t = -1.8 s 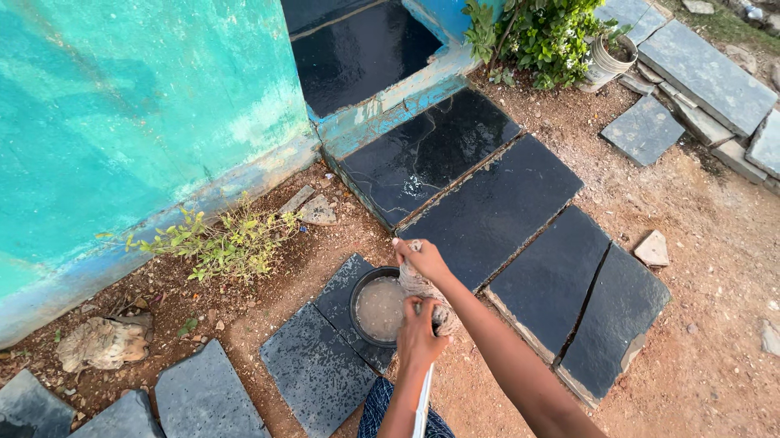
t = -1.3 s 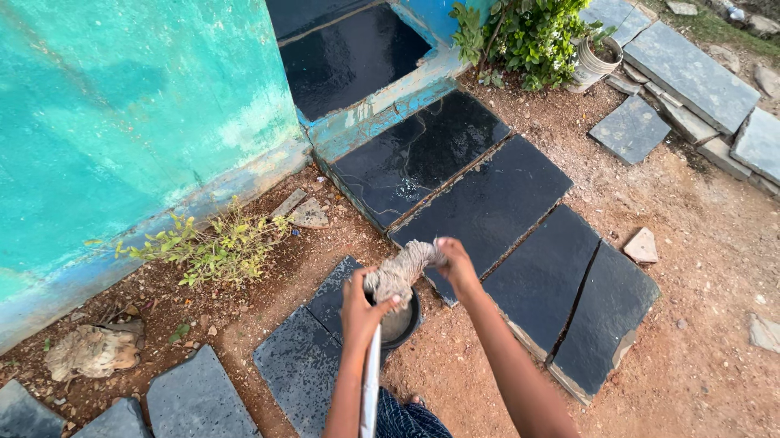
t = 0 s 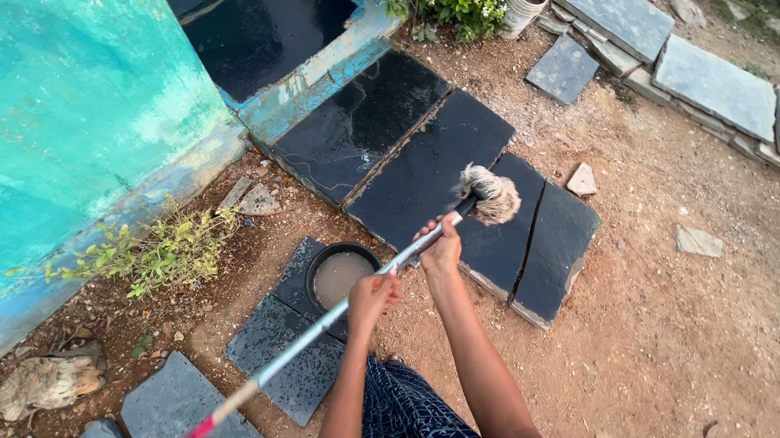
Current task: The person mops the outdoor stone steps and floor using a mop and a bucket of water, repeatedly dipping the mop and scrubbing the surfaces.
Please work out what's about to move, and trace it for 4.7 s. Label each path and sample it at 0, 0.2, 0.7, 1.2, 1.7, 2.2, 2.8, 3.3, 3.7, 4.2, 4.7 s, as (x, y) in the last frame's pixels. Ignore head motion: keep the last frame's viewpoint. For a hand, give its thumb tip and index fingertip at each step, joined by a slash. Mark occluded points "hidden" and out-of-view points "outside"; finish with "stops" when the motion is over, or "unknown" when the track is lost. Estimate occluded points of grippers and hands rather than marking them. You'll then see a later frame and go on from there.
string mop with red and wooden handle: (305, 339) (273, 313) (250, 222) (269, 145) (264, 138) (282, 66) (217, 40) outside outside outside outside
left hand: (391, 274)/(394, 282) (356, 268)/(370, 278) (327, 215)/(342, 235) (385, 168)/(389, 184) (272, 126)/(303, 146) (193, 5)/outside outside outside outside outside outside
right hand: (450, 217)/(439, 222) (469, 227)/(458, 232) (495, 253)/(483, 249) (484, 229)/(477, 226) (473, 229)/(466, 227) (391, 184)/(387, 185) (335, 146)/(331, 151) (311, 43)/(309, 48) outside outside outside

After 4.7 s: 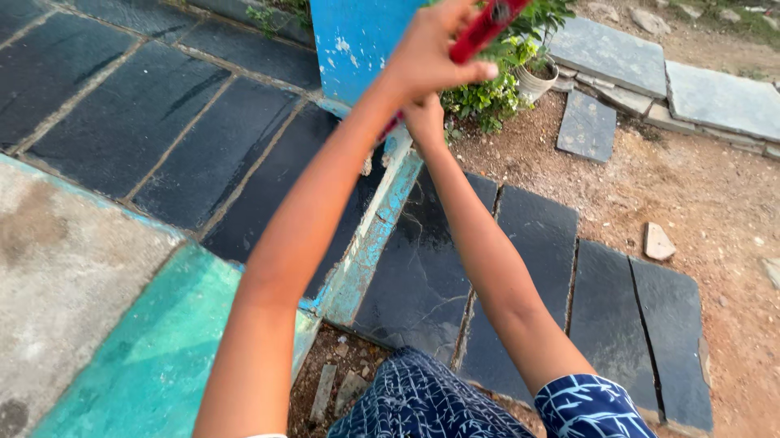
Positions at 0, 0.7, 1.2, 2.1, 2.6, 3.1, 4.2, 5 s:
string mop with red and wooden handle: (433, 85) (440, 134) (451, 105) (312, 70) (299, 77) (359, 55) (370, 62) (368, 50)
left hand: (502, 54)/(497, 7) (511, 130)/(496, 127) (556, 83)/(553, 68) (300, 9)/(293, 41) outside/(255, 34) outside outside outside
right hand: (401, 99)/(411, 90) (416, 119)/(410, 132) (420, 98)/(416, 116) (309, 91)/(329, 88) (301, 103)/(315, 93) (328, 74)/(348, 91) (345, 77)/(348, 82) (326, 85)/(329, 80)

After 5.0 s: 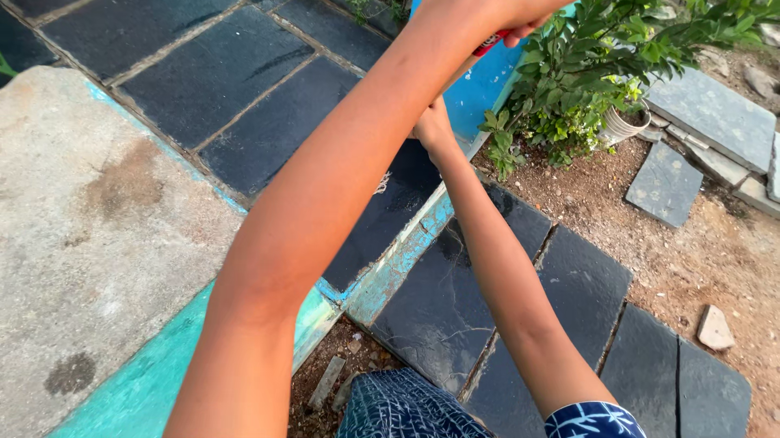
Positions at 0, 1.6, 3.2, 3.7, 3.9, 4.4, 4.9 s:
string mop with red and wooden handle: (461, 71) (460, 112) (357, 205) (412, 231) (466, 251) (627, 312) (614, 263)
right hand: (404, 96)/(408, 89) (420, 127)/(433, 144) (450, 160)/(471, 145) (365, 223)/(379, 202) (415, 275)/(418, 251) (477, 308)/(480, 293) (485, 263)/(482, 259)

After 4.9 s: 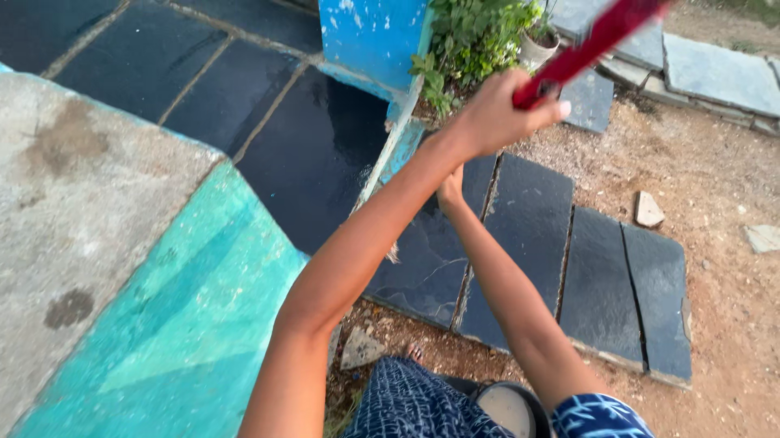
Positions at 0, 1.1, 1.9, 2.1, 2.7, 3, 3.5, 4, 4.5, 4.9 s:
string mop with red and wooden handle: (524, 97) (417, 184) (323, 226) (342, 212) (365, 161) (347, 160) (352, 145) (368, 147) (366, 171) (403, 179)
left hand: (564, 114)/(526, 123) (450, 151)/(436, 137) (288, 213)/(285, 234) (322, 203)/(319, 222) (372, 147)/(366, 146) (316, 124)/(324, 149) (323, 121)/(327, 149) (353, 131)/(352, 154) (350, 156)/(345, 178) (388, 159)/(384, 179)
right hand: (433, 156)/(430, 154) (413, 216)/(429, 187) (335, 219)/(340, 217) (346, 204)/(351, 203) (360, 165)/(364, 162) (350, 163)/(359, 162) (358, 145)/(359, 141) (368, 145)/(369, 143) (382, 177)/(380, 168) (418, 185)/(423, 180)

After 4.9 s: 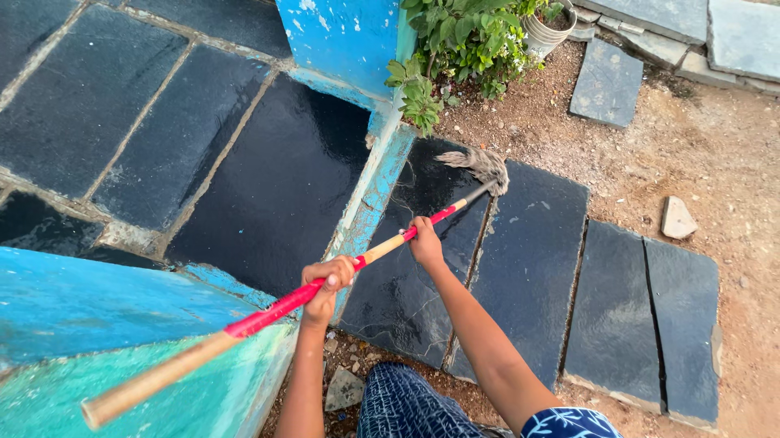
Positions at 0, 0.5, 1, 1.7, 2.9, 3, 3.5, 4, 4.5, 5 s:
string mop with red and wooden handle: (378, 252) (340, 245) (294, 273) (302, 315) outside outside outside (255, 435) outside outside
left hand: (335, 278)/(337, 292) (308, 287)/(305, 299) (199, 306)/(224, 323) (213, 393)/(223, 408) outside outside outside outside outside outside
right hand: (406, 233)/(412, 227) (362, 220)/(364, 213) (334, 253)/(338, 246) (340, 271)/(347, 269) (323, 365)/(334, 368) (304, 363)/(316, 366) (245, 398)/(248, 395) (321, 377)/(324, 368) (247, 421)/(244, 413) (220, 423)/(230, 412)

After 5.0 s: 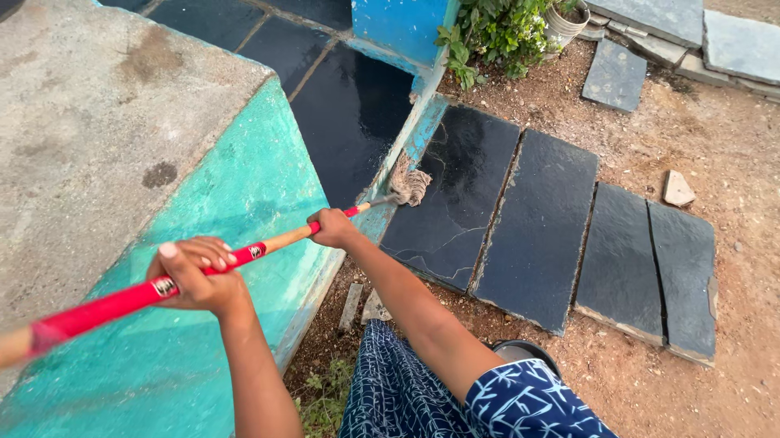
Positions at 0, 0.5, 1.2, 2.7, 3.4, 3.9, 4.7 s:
string mop with red and wooden handle: (284, 240) (363, 240) (299, 280) (194, 329) (307, 282) (411, 249) (490, 126)
left hand: (163, 247)/(199, 271) (296, 235)/(310, 255) (206, 327)/(220, 346) outside/(57, 428) (180, 262)/(211, 281) (330, 178)/(324, 189) (471, 67)/(456, 86)
right hand: (307, 235)/(314, 231) (393, 237)/(393, 233) (326, 251)/(331, 251) (242, 297)/(247, 299) (355, 290)/(360, 287) (407, 253)/(422, 244) (476, 145)/(485, 137)

